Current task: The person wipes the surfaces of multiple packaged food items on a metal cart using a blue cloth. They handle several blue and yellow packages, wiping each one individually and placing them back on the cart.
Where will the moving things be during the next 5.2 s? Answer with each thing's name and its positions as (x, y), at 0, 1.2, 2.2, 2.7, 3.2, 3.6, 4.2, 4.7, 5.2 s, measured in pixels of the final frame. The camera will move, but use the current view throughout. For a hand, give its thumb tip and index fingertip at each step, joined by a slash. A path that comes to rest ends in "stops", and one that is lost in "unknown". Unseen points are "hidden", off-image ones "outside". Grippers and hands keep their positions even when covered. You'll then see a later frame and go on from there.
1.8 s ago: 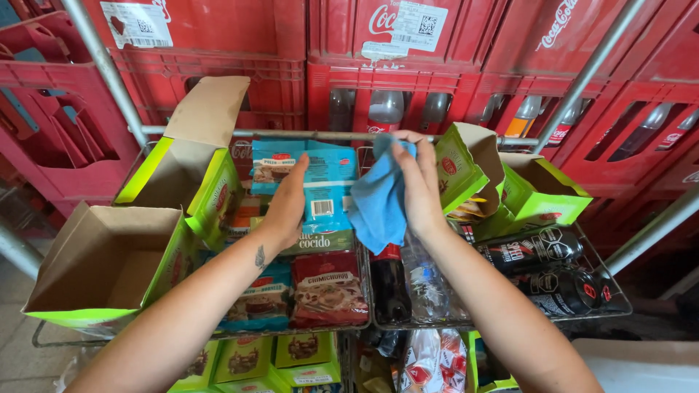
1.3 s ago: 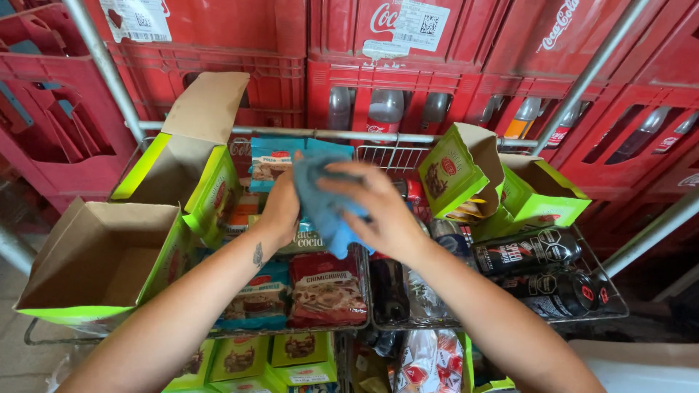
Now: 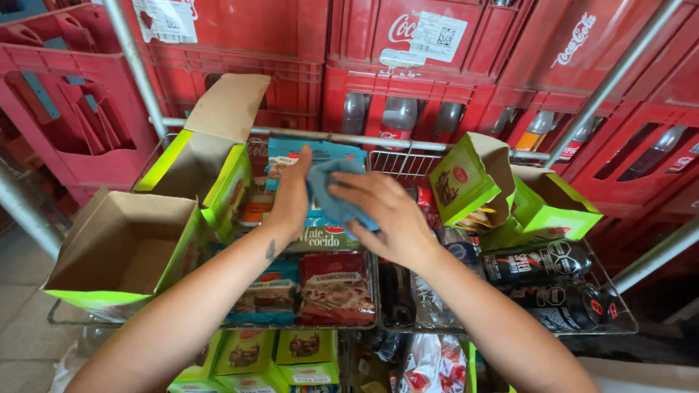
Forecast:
blue cloth: (335, 191) (333, 224) (382, 205) (366, 199) (332, 183) (378, 220) (383, 252) (383, 245) (384, 223)
blue Velez food packet: (333, 169) (333, 170) (320, 180) (333, 193) (332, 175) (313, 166) (321, 177) (330, 169) (340, 165)
left hand: (310, 146)/(329, 175) (317, 163)/(324, 163) (294, 143)/(293, 145) (323, 150)/(318, 158) (307, 151)/(307, 159) (276, 130)/(303, 145) (295, 139)/(316, 154) (298, 138)/(322, 156) (353, 168)/(341, 160)
right hand: (345, 217)/(332, 190) (329, 210)/(320, 173) (389, 169)/(388, 151) (362, 187)/(348, 158) (333, 222)/(314, 223) (376, 181)/(365, 169) (343, 204)/(355, 202) (350, 193)/(359, 203) (360, 192)/(370, 191)

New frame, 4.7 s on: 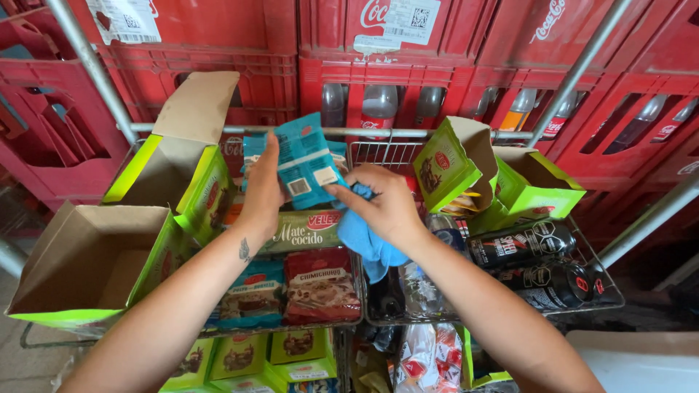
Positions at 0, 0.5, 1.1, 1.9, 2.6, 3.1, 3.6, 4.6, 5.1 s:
blue cloth: (367, 236) (368, 213) (382, 232) (392, 234) (396, 235) (396, 236) (395, 230) (393, 235) (395, 218)
blue Velez food packet: (308, 162) (318, 157) (309, 176) (251, 281) (272, 295) stops
blue Velez food packet: (252, 162) (252, 162) (252, 162) (252, 162) (252, 162) (252, 162) (279, 161) (344, 169) (338, 159)
left hand: (272, 133)/(301, 149) (330, 160)/(322, 152) (292, 150)/(293, 180) (233, 249)/(230, 246) (259, 224)/(235, 214) (281, 162)/(241, 169) (293, 157)/(247, 159) (334, 143)/(322, 137) (318, 133)/(307, 150)
right hand: (330, 185)/(340, 194) (341, 183)/(351, 182) (339, 195)/(350, 195) (353, 191)/(361, 191) (356, 188)/(364, 191) (358, 191)/(364, 191) (355, 186)/(361, 188) (344, 181)/(352, 189) (372, 150)/(372, 159)

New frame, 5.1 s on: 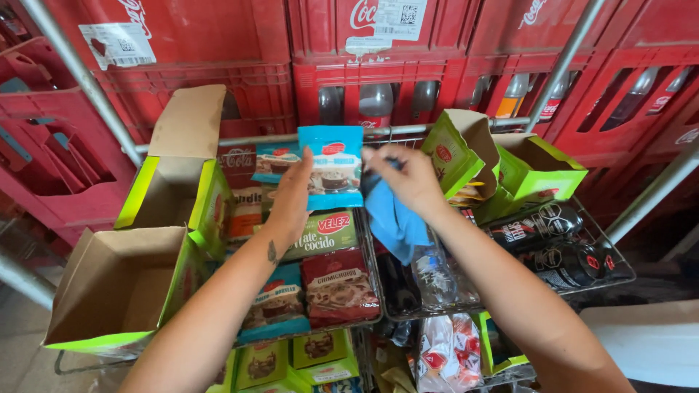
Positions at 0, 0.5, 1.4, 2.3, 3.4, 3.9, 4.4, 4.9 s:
blue cloth: (392, 221) (364, 210) (394, 176) (371, 202) (365, 217) (387, 187) (349, 221) (347, 182)
blue Velez food packet: (332, 167) (341, 173) (346, 174) (337, 178) (338, 180) (344, 182) (336, 161) (325, 172)
left hand: (309, 146)/(300, 161) (327, 152)/(315, 161) (323, 157)/(320, 155) (320, 164)/(320, 160) (323, 162)/(326, 163) (320, 160)/(319, 160) (299, 169)/(337, 176) (312, 158)/(315, 153)
right hand: (363, 156)/(365, 165) (364, 200)/(352, 185) (400, 133)/(402, 124) (363, 161)/(365, 149) (355, 187)/(355, 179) (392, 135)/(398, 135) (328, 198)/(337, 187) (359, 171)/(337, 150)

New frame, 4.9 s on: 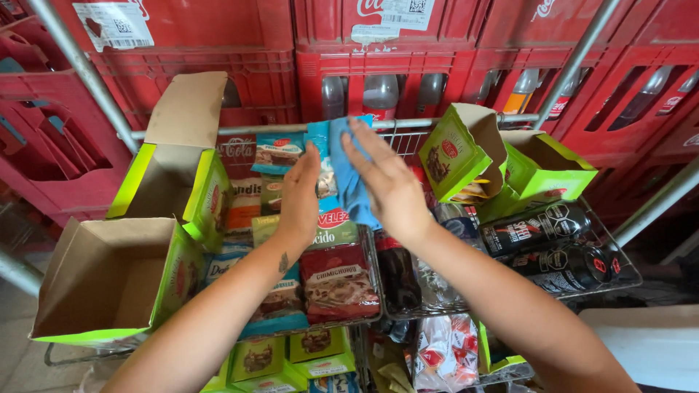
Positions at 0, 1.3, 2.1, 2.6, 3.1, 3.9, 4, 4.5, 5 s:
blue cloth: (349, 175) (376, 235) (320, 205) (349, 171) (315, 181) (368, 170) (376, 168) (341, 193) (356, 229)
blue Velez food packet: (325, 164) (318, 160) (342, 168) (316, 174) (329, 159) (328, 178) (333, 179) (321, 180) (309, 166)
left hand: (313, 149)/(316, 143) (308, 137)/(334, 142) (301, 159)/(343, 189) (285, 144)/(293, 147) (294, 141)/(330, 153) (297, 143)/(305, 155) (295, 139)/(301, 155) (297, 133)/(308, 143) (282, 143)/(300, 145)
right hand: (362, 163)/(340, 140) (333, 203)/(340, 205) (314, 233)/(326, 221) (352, 169)/(339, 155) (327, 205)/(315, 186) (374, 147)/(366, 122) (386, 137)/(379, 113) (331, 189)/(317, 171) (337, 211)/(330, 203)

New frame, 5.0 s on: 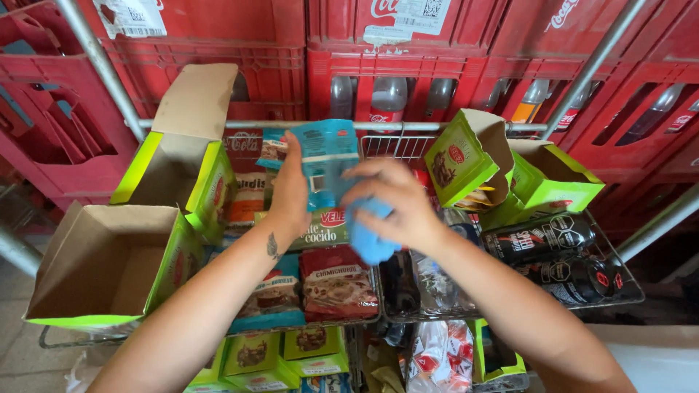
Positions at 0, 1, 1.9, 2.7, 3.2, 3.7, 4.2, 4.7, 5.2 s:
blue cloth: (371, 229) (361, 197) (392, 189) (389, 196) (373, 222) (378, 231) (392, 217) (390, 226) (391, 226)
blue Velez food packet: (327, 164) (323, 169) (336, 169) (343, 176) (317, 160) (342, 136) (322, 196) (253, 328) (283, 325)
left hand: (304, 139)/(318, 142) (286, 144)/(298, 149) (301, 138)/(300, 134) (310, 145)/(312, 149) (275, 135)/(316, 127) (318, 142)/(320, 130) (271, 150)/(274, 160) (218, 286)/(205, 259) (260, 272)/(241, 244)
right hand: (352, 210)/(347, 201) (356, 193)/(346, 184) (399, 144)/(407, 125) (388, 147)/(395, 123) (342, 195)/(346, 163) (352, 176)/(355, 185) (377, 161)/(380, 168) (373, 168)/(376, 178) (363, 169)/(372, 176)

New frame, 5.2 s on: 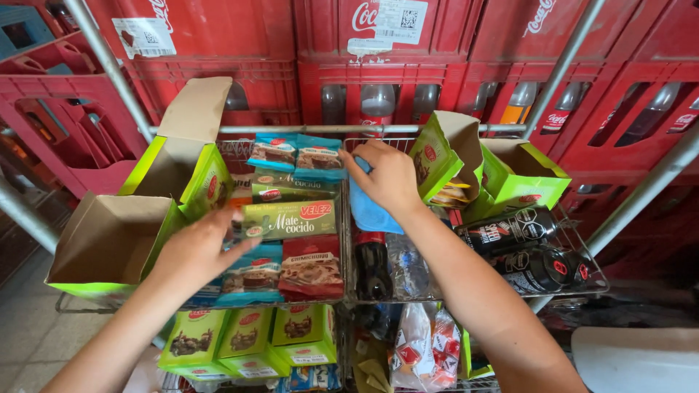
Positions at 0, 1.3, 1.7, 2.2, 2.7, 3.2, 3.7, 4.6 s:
blue cloth: (370, 205) (371, 204) (374, 210) (384, 200) (328, 194) (362, 165) (320, 202) (353, 184)
blue Velez food packet: (319, 159) (304, 138) (327, 151) (319, 155) (333, 161) (326, 163) (334, 162) (319, 166)
left hand: (254, 243)/(239, 220) (291, 140)/(280, 149) (317, 161)/(302, 158) (317, 148)/(327, 149) (324, 167)/(336, 176) (313, 155)/(319, 150) (312, 168)/(322, 162) (313, 152)/(319, 151)
right hand: (344, 154)/(354, 161) (349, 152)/(361, 169) (345, 156)/(351, 169) (368, 139)/(367, 145) (309, 208)/(308, 188) (348, 155)/(344, 132) (313, 207)/(299, 196) (343, 174)/(329, 161)

